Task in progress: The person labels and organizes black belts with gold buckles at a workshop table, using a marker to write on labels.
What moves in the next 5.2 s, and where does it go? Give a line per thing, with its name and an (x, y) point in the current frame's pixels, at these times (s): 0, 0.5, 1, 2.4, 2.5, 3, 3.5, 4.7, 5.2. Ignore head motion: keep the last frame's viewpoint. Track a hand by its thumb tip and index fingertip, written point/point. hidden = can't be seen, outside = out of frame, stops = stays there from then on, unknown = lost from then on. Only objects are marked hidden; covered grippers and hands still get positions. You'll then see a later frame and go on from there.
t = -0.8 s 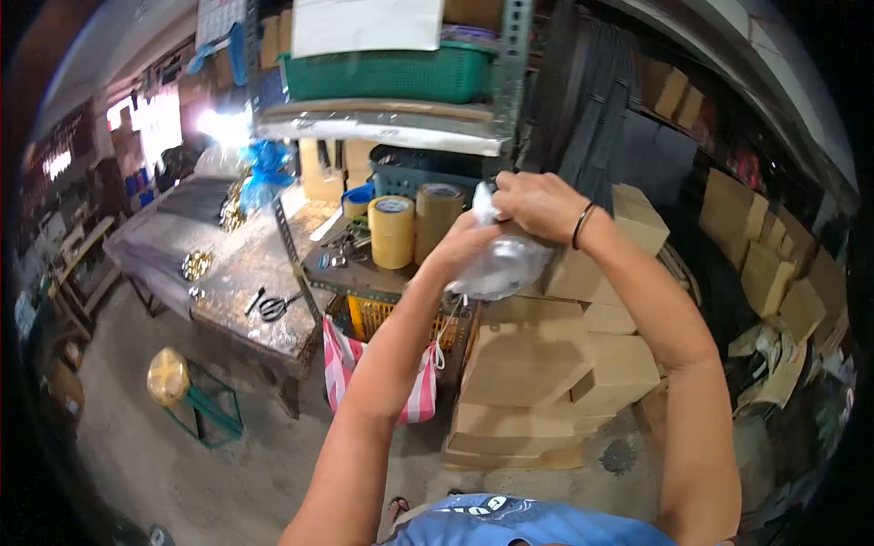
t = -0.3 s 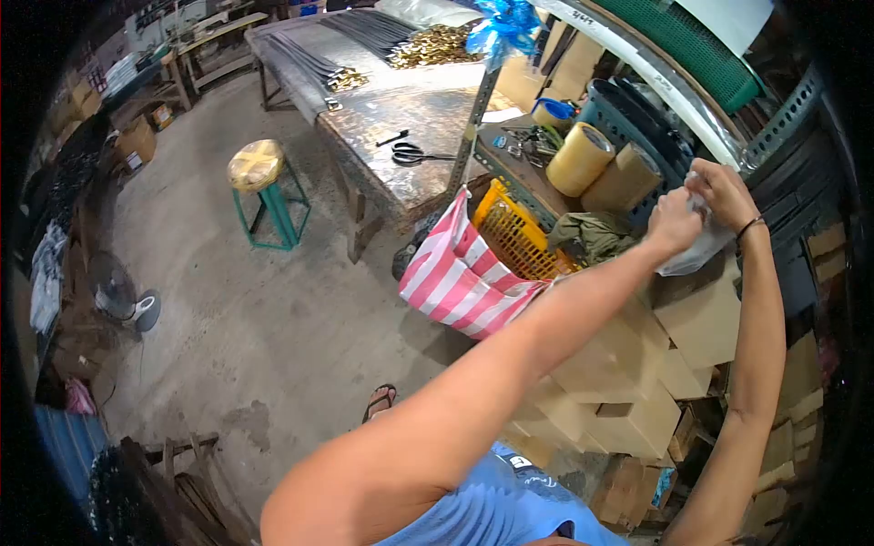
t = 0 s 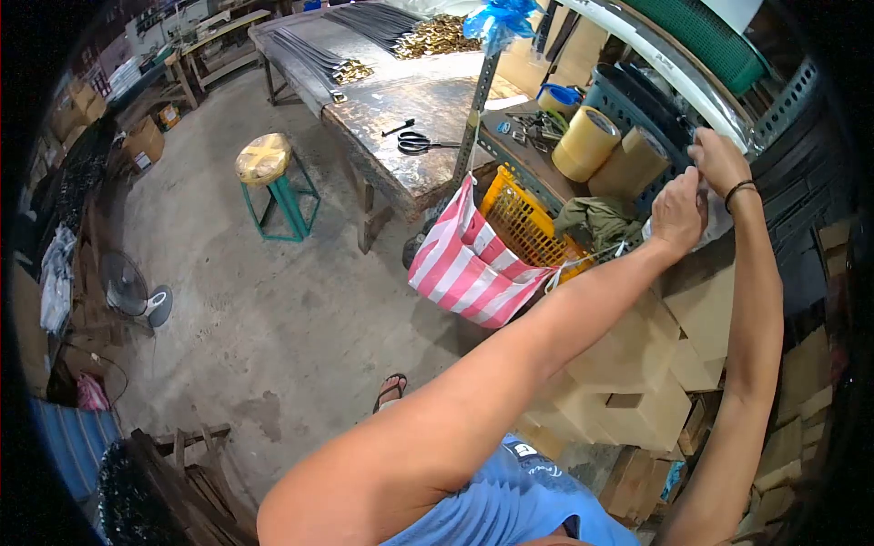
clear plastic bag: (710, 218) (682, 243) (693, 247) (324, 70) (324, 70) hidden hidden hidden hidden
left hand: (701, 194)/(693, 179) (709, 205)/(720, 199) (701, 219)/(703, 214) unknown
right hand: (694, 147)/(700, 144) (709, 211)/(713, 182) (743, 201)/(745, 200) (405, 281)/(408, 277) (357, 257)/(358, 254) (276, 197)/(280, 196) (259, 133)/(261, 131) (229, 107)/(236, 108) (275, 81)/(284, 83)

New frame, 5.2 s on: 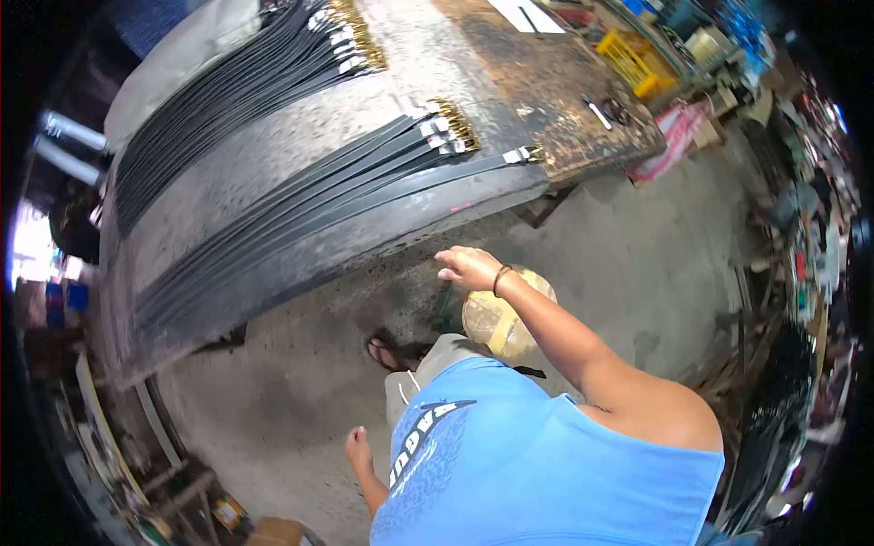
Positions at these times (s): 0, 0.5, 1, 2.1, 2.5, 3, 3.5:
black belt with gold buckle: (341, 213) (341, 213) (341, 213) (341, 213) (341, 213) (333, 262) (313, 268)
left hand: (361, 428)/(360, 429) (266, 272)/(267, 269) (269, 252)/(270, 254) (265, 240)/(271, 255) (266, 248)/(269, 258) (270, 264)/(270, 267) (267, 270)/(267, 273)
right hand: (443, 276)/(440, 260) (403, 251)/(410, 243) (396, 202)/(398, 202) (408, 191)/(409, 203) (495, 189)/(496, 188) (527, 155)/(529, 168) (534, 144)/(532, 156)

